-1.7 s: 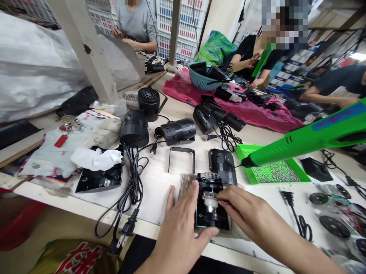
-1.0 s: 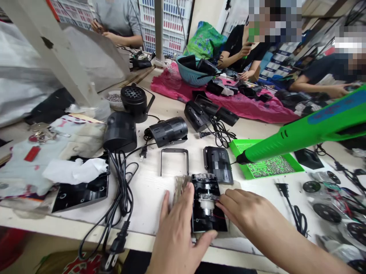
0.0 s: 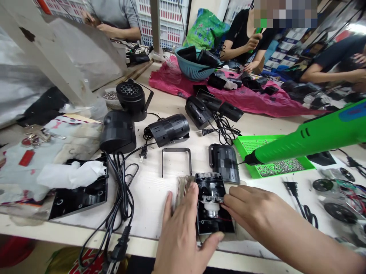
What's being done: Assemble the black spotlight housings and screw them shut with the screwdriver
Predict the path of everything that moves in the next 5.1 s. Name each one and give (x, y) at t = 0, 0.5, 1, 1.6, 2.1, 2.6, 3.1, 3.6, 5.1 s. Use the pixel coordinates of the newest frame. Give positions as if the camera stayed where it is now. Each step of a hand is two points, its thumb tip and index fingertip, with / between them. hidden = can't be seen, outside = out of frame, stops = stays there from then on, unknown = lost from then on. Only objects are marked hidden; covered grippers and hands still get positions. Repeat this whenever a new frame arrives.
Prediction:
LED and motor module with wires: (212, 205) (213, 204) (212, 204) (210, 202) (208, 200) (225, 197) (229, 197) (211, 204) (212, 203)
right hand: (232, 202)/(232, 215) (233, 202)/(231, 214) (231, 205)/(229, 214) (228, 204)/(225, 211) (222, 203)/(225, 209) (243, 197)/(247, 202) (245, 200)/(243, 202) (226, 204)/(231, 213) (226, 203)/(228, 208)

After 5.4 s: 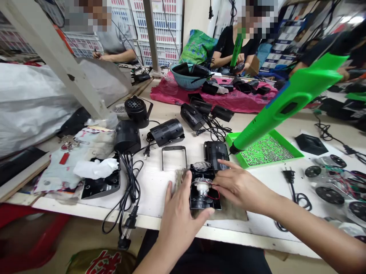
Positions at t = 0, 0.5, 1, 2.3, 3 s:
right hand: (214, 185)/(215, 191) (216, 185)/(212, 188) (215, 183)/(213, 188) (226, 176)/(218, 171) (236, 195)/(231, 187)

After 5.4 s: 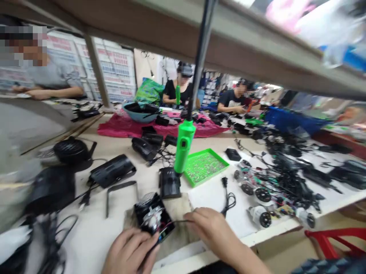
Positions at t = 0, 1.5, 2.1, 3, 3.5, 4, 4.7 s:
black housing top half with bracket: (170, 183) (170, 183) (170, 183) (171, 183) (172, 180) (170, 183) (164, 191)
black power cord with plug: (228, 202) (215, 217) (222, 220) (211, 234) stops
right hand: (190, 222)/(184, 219) (177, 233)/(169, 233) (188, 235)/(173, 226) (179, 183)/(189, 168) (180, 173)/(179, 170) (193, 185)/(201, 168) (158, 223)/(174, 178)

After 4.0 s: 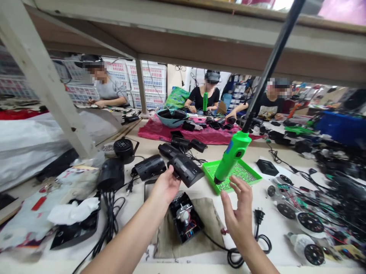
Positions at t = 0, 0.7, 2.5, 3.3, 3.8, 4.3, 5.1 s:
black housing top half with bracket: (195, 185) (190, 191) (191, 219) (190, 216) (189, 217) (190, 219) (194, 223)
right hand: (221, 190)/(229, 175) (190, 216)/(205, 179) unknown

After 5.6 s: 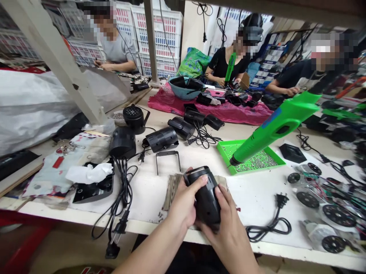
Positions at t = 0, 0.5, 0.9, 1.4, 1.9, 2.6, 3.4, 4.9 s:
black housing top half with bracket: (205, 196) (205, 190) (219, 203) (227, 211) (225, 211) (220, 203) (221, 203) (213, 203)
left hand: (207, 175)/(195, 169) (204, 174)/(199, 172) (224, 197)/(198, 168) (231, 215)/(208, 170) (231, 212)/(225, 193) (223, 197)/(215, 188) (227, 199)/(217, 187) (212, 195)/(208, 187)
right hand: (207, 215)/(219, 188) (218, 216)/(232, 189) (241, 214)/(236, 191) (240, 220)/(228, 191) (232, 210)/(223, 194) (253, 196)/(235, 187) (257, 203)/(242, 193) (255, 157)/(257, 154)

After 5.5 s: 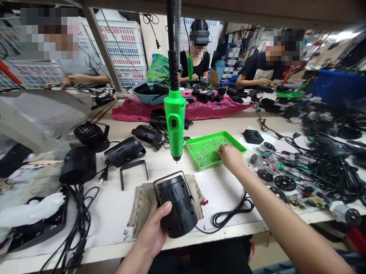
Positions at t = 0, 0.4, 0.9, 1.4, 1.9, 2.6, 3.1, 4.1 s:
black housing top half with bracket: (177, 206) (177, 202) (176, 202) (173, 202) (171, 200) (174, 201) (173, 199) (169, 201)
left hand: (171, 200)/(174, 191) (171, 195)/(175, 189) (170, 195)/(172, 188) (166, 195)/(170, 189) (164, 193)/(168, 187) (169, 195)/(169, 186) (169, 191)/(170, 185) (162, 194)/(165, 187)
right hand: (215, 152)/(217, 149) (216, 145)/(216, 144) (188, 174)/(189, 177) (199, 177)/(195, 177) (194, 180)/(194, 183) (195, 197)/(194, 203) (195, 198)/(193, 199) (191, 185)/(189, 187)

